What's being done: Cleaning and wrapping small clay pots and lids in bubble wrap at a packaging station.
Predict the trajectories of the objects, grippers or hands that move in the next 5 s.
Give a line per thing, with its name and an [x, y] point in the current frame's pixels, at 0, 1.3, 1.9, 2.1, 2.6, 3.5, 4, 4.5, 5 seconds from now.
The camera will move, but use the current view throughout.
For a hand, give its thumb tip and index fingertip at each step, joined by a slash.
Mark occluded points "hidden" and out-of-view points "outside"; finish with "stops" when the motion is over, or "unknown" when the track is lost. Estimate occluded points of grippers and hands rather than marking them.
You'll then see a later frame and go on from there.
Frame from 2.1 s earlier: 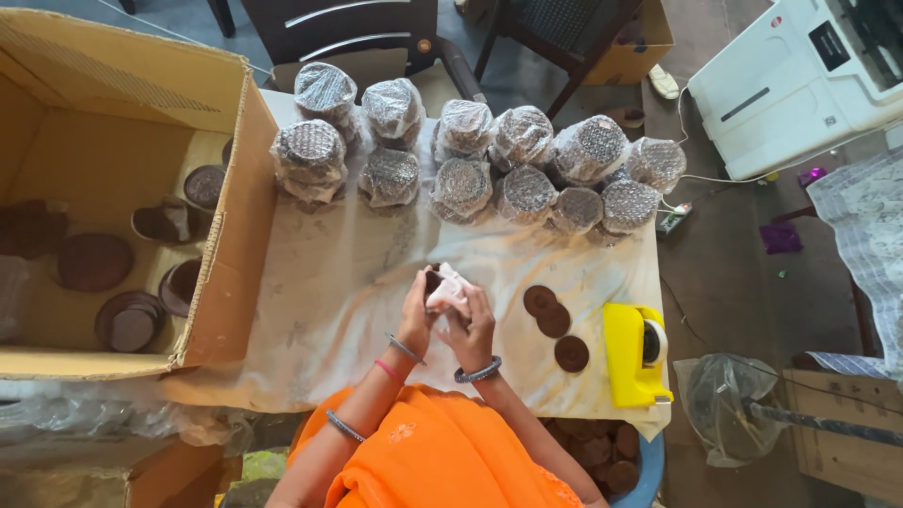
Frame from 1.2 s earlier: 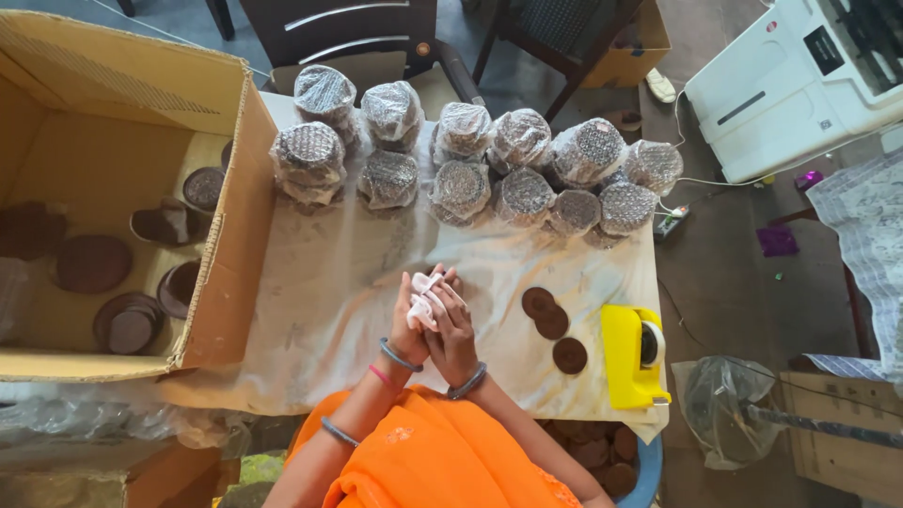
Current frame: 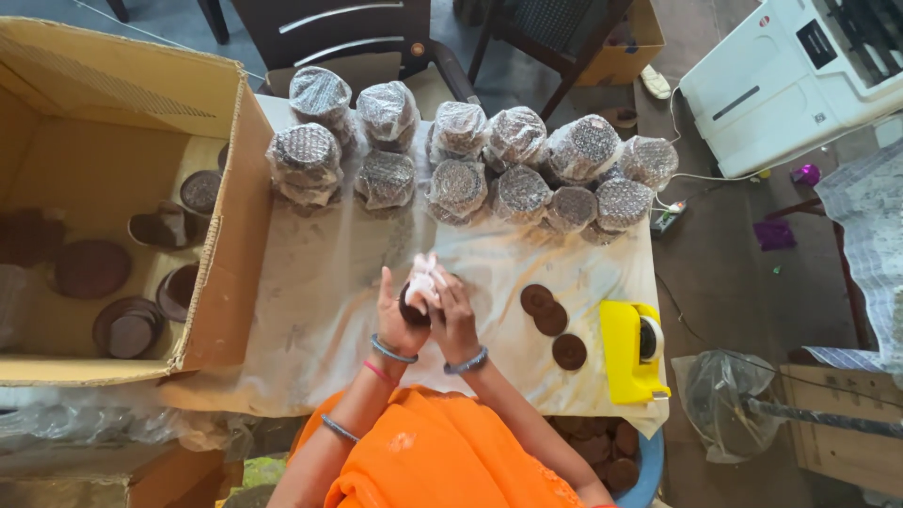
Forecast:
pale pink cloth: [425, 284] [453, 298] [495, 352] [494, 350] [492, 348] [504, 384] [503, 380] [500, 377] [531, 339]
round brown clay lid: [412, 305] [454, 274] [445, 293] stops
round brown clay lid: [536, 299] [536, 299] [536, 299] [536, 299] [536, 299] [553, 310] [549, 325] [544, 330] [525, 330]
left hand: [385, 270]/[430, 255] [442, 276]/[457, 262] [453, 304]/[443, 265] [453, 308]/[450, 270] [403, 292]/[399, 269] [546, 332]/[564, 294] [552, 316]/[552, 289] [548, 336]/[546, 328] [515, 296]/[540, 304]
right hand: [431, 298]/[433, 272] [452, 308]/[454, 292] [503, 348]/[510, 341] [503, 347]/[509, 341] [502, 346]/[508, 339] [506, 382]/[507, 357] [509, 378]/[509, 356] [504, 380]/[506, 358] [529, 352]/[537, 339]

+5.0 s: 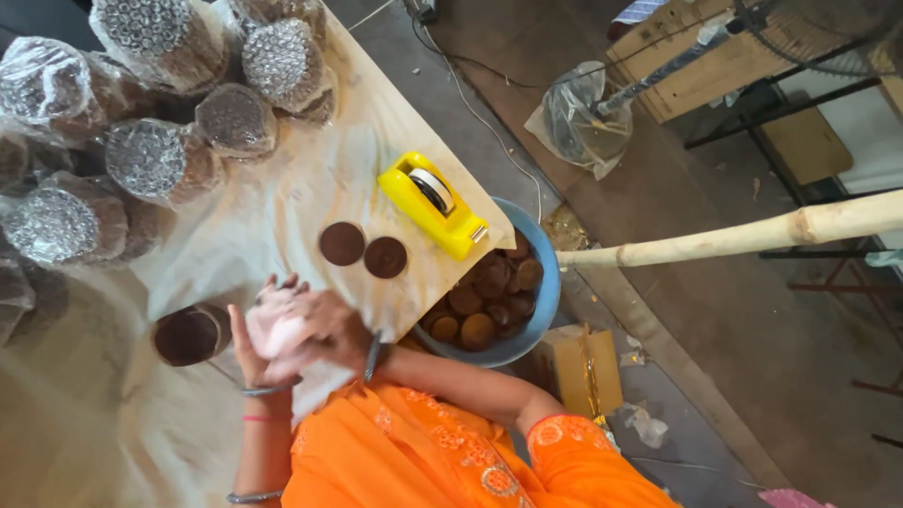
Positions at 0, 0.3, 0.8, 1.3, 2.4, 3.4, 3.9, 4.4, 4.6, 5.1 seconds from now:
pale pink cloth: [279, 333] [267, 299] [224, 360] [281, 315] [169, 375] [179, 368] [292, 309] [293, 309] [296, 313] [389, 318]
round brown clay lid: [293, 307] [269, 330] [248, 313] [256, 332] [229, 371] [258, 354] [217, 320] [211, 325] stops
left hand: [228, 304]/[276, 275] [233, 318]/[261, 291] [187, 329]/[229, 287] [203, 338]/[238, 318] [166, 379]/[178, 357] [218, 361]/[248, 345] [237, 332]/[162, 308] [143, 358]/[119, 351] [163, 369]/[144, 362] [348, 293]/[334, 267]
right hand: [292, 343]/[283, 329] [275, 323]/[265, 295] [242, 375]/[225, 345] [292, 304]/[283, 297] [191, 396]/[161, 370] [201, 390]/[183, 365] [301, 319]/[292, 298] [300, 321]/[294, 298] [304, 326]/[293, 303] [396, 326]/[383, 305]

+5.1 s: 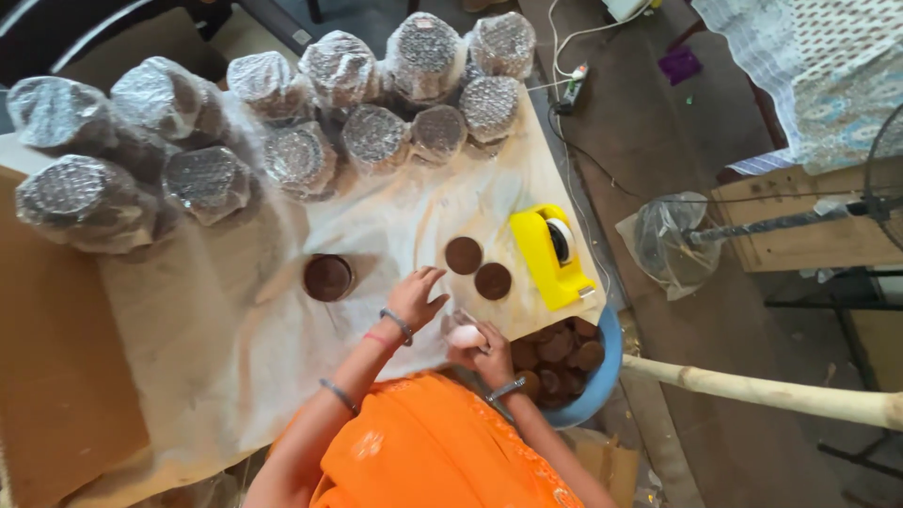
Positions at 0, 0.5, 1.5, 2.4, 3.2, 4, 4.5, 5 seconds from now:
pale pink cloth: [467, 334] [495, 349] [320, 295] [297, 304] [321, 304] [285, 287] [291, 291] [350, 272]
round brown clay lid: [492, 281] [489, 276] hidden [293, 296] hidden [308, 311] [324, 303] [337, 296]
left hand: [445, 298]/[443, 271] [496, 278]/[501, 262] [293, 284]/[327, 260] [253, 291]/[278, 257] [309, 269]/[326, 260] [264, 298]/[299, 264] [275, 289]/[310, 265] [298, 280]/[324, 275]
right hand: [469, 344]/[467, 320] [493, 361]/[498, 342] [327, 310]/[326, 274] [312, 317]/[302, 282] [324, 316]/[324, 289] [290, 307]/[288, 265] [299, 308]/[287, 275] [371, 282]/[360, 288]

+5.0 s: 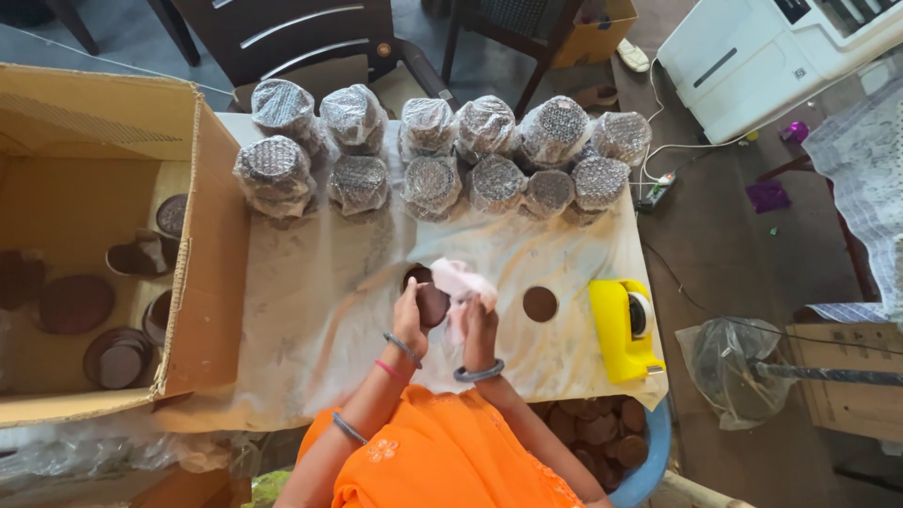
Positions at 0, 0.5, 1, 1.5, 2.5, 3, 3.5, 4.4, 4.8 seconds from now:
pale pink cloth: [460, 284] [423, 310] [428, 275] [448, 271] [388, 313] [421, 291] [507, 306] [508, 332] [508, 335]
round brown clay lid: [430, 305] [406, 298] [416, 307] [430, 299] hidden hidden [413, 294] [423, 285] [420, 283]
left hand: [412, 278]/[433, 281] [379, 270]/[421, 253] [406, 276]/[428, 265] [420, 279]/[430, 264] [379, 284]/[410, 269] [412, 291]/[402, 272] [401, 284]/[404, 282] [403, 280]/[408, 272] [428, 297]/[421, 276]
right hand: [476, 298]/[462, 301] [425, 329]/[434, 293] [432, 293]/[430, 263] [450, 285]/[448, 273] [400, 335]/[390, 304] [426, 310]/[418, 303] [502, 303]/[502, 297] [499, 333]/[513, 328] [511, 338]/[519, 321]

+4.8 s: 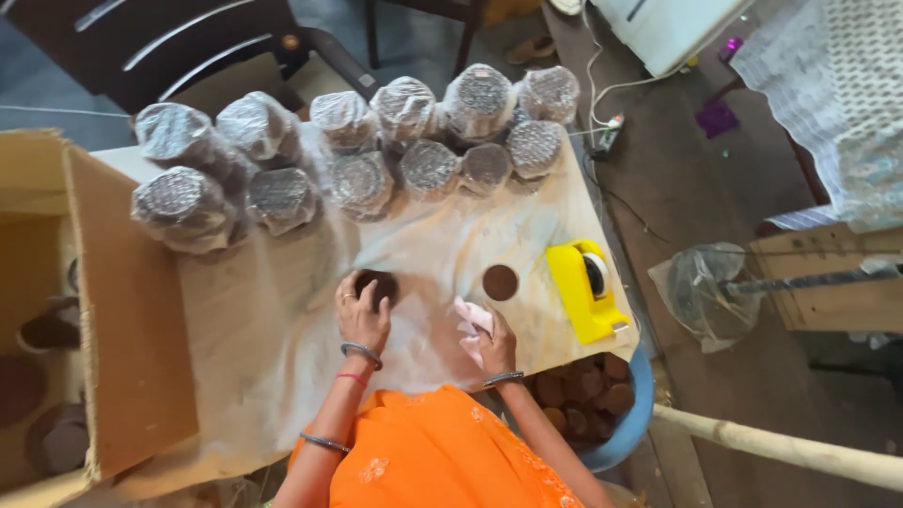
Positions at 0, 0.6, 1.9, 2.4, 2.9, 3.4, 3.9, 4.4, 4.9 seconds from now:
pale pink cloth: [473, 325] [493, 341] [488, 326] [459, 307] [349, 332] [327, 338] [360, 293] [322, 319] [347, 280]
round brown clay lid: [499, 282] [514, 283] [475, 285] [410, 319] [352, 306] [334, 308] [352, 317] stops
left hand: [383, 303]/[372, 282] [511, 302]/[521, 265] [471, 292]/[475, 267] [400, 304]/[404, 280] [312, 305]/[337, 274] [286, 307]/[316, 270] [318, 297]/[339, 287] [291, 309]/[328, 276] [326, 299]/[348, 284]
right hand: [476, 327]/[482, 309] [483, 346]/[488, 327] [489, 337]/[488, 322] [462, 325]/[465, 303] [369, 352]/[354, 334] [348, 356]/[328, 339] [364, 313]/[360, 295] [337, 345]/[325, 321] [350, 305]/[347, 278]

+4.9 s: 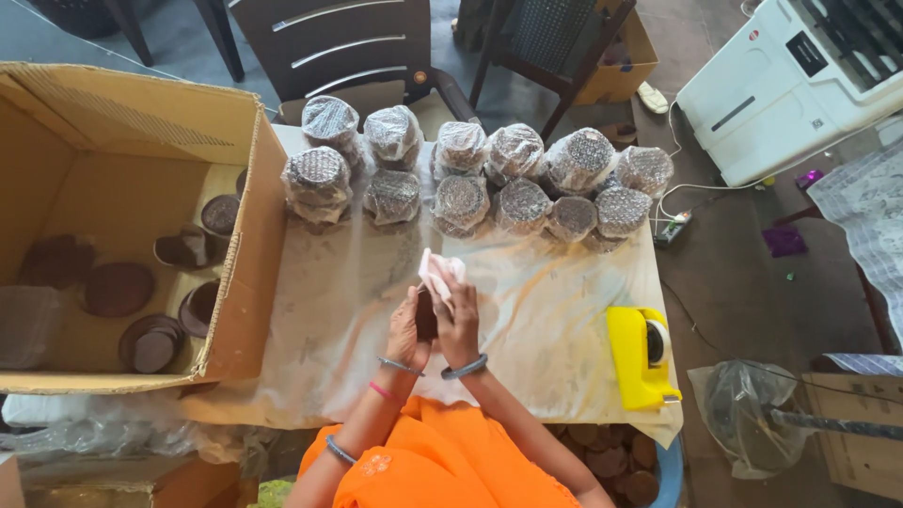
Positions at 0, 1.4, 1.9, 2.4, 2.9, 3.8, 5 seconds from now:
pale pink cloth: [440, 275] [408, 293] [457, 308] [433, 381] [491, 392] [565, 329] [575, 350]
round brown clay lid: [425, 313] [409, 328] [441, 317] [443, 319] [443, 304] stops
left hand: [411, 289]/[431, 282] [392, 290]/[425, 272] [433, 298]/[436, 280] [429, 306]/[422, 294] [434, 304]/[428, 290] [489, 356]/[487, 340] [484, 410]/[506, 376]
right hand: [436, 298]/[441, 273] [416, 317]/[413, 292] [463, 306]/[458, 291] [442, 339]/[436, 338] [501, 386]/[496, 382] [567, 350]/[574, 328] [552, 470]/[554, 473]

